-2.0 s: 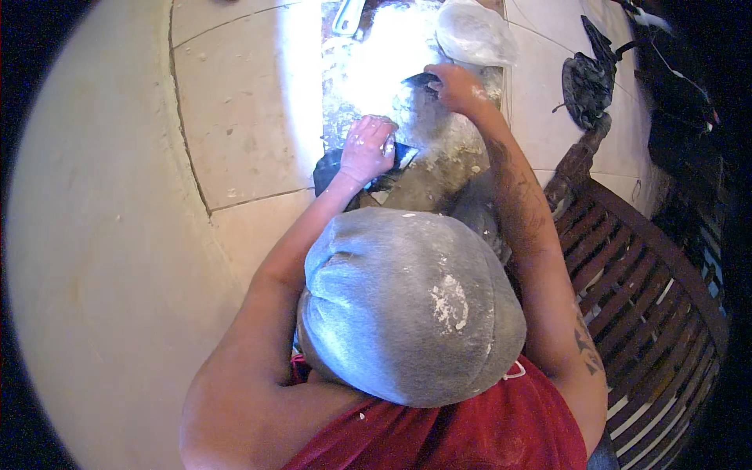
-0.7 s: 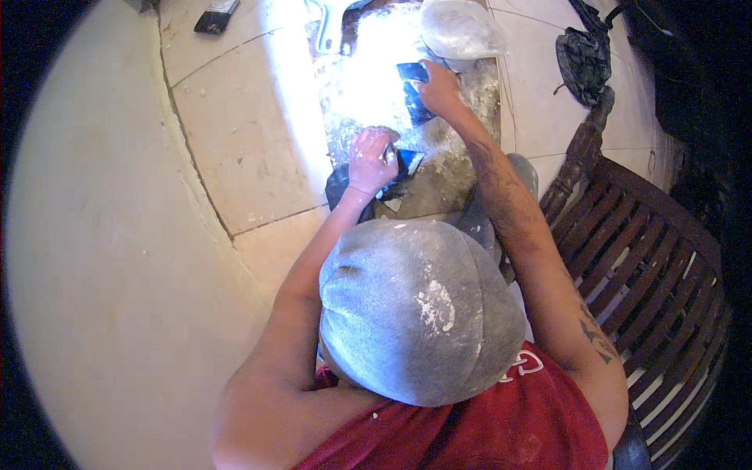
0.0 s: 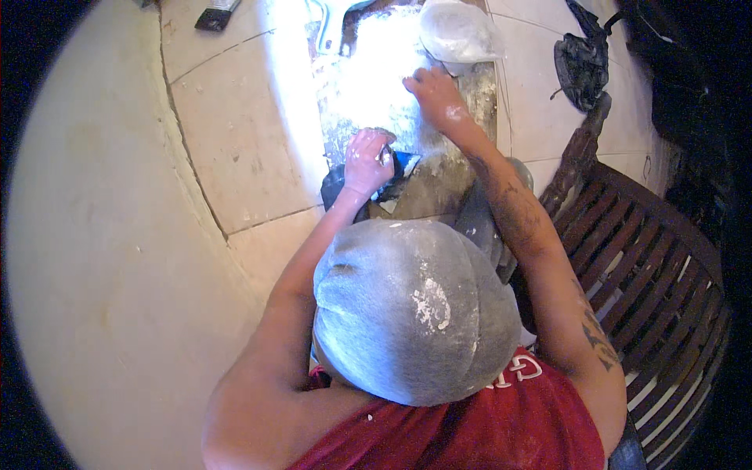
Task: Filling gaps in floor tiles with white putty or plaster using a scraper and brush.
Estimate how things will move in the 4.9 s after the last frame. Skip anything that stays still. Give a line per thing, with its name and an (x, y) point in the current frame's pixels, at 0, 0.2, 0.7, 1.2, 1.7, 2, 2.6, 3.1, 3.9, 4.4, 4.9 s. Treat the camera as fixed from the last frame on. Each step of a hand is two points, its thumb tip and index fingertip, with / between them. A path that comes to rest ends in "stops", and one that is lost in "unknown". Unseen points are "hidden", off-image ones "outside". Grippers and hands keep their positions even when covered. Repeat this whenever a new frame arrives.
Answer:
dark rectangular scraper blade: (430, 82) (430, 77) (422, 68) (430, 75) (416, 64) (420, 81) (434, 91) (434, 85) (406, 69) (423, 78) (432, 123)
right hand: (423, 90)/(410, 81) (426, 84)/(411, 73) (417, 81)/(404, 69) (423, 81)/(411, 73) (417, 73)/(402, 62) (424, 86)/(408, 75) (413, 102)/(406, 94) (438, 94)/(427, 73) (405, 75)/(387, 61) (428, 83)/(416, 69) (414, 129)/(405, 118)

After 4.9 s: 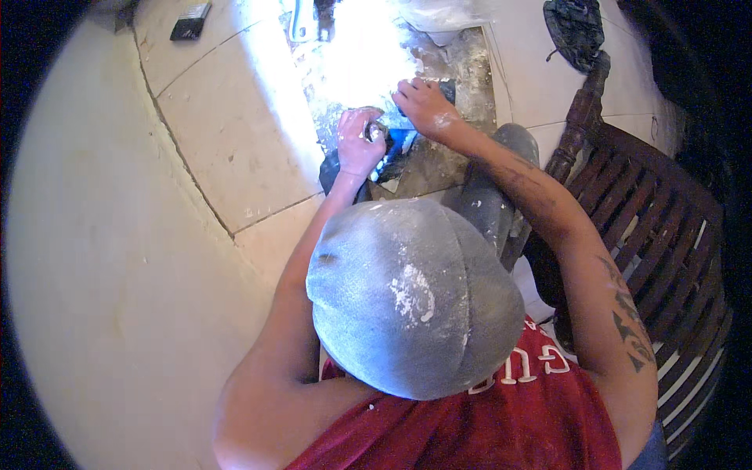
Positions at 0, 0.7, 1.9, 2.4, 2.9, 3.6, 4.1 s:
dark rectangular scraper blade: (428, 95) (426, 80) (405, 46) (428, 75) (435, 75) (419, 48) (424, 89)
right hand: (409, 104)/(398, 93) (428, 90)/(414, 78) (417, 52)/(402, 41) (416, 87)/(402, 82) (414, 88)/(410, 81) (426, 56)/(407, 44) (434, 92)/(422, 86)

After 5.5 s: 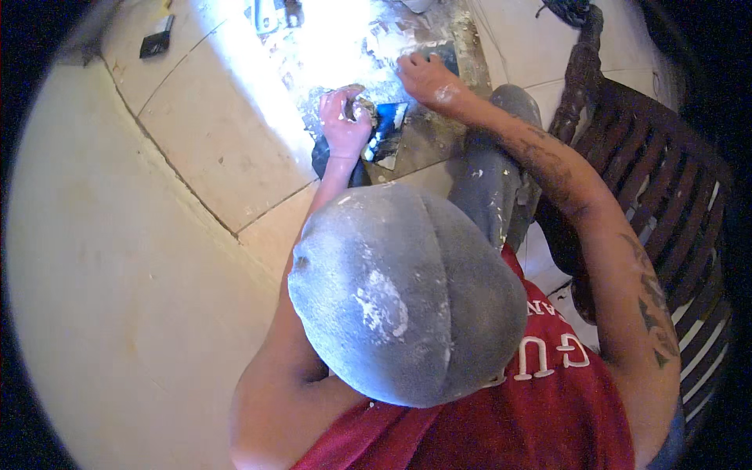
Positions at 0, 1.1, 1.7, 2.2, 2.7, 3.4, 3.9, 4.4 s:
dark rectangular scraper blade: (432, 62) (403, 32) (406, 39) (435, 69) (398, 37) (414, 36) (447, 58) (437, 63)
left hand: (357, 107)/(360, 95) (358, 108)/(361, 95) (360, 109)/(360, 96) (365, 112)/(365, 98) (361, 110)/(363, 97) (362, 110)/(363, 97) (370, 103)/(372, 75) (401, 96)/(416, 59)
right hand: (414, 83)/(405, 73) (414, 45)/(391, 36) (419, 46)/(401, 44) (419, 87)/(405, 74) (408, 45)/(391, 33) (428, 45)/(410, 35) (462, 58)/(448, 30) (453, 65)/(434, 35)

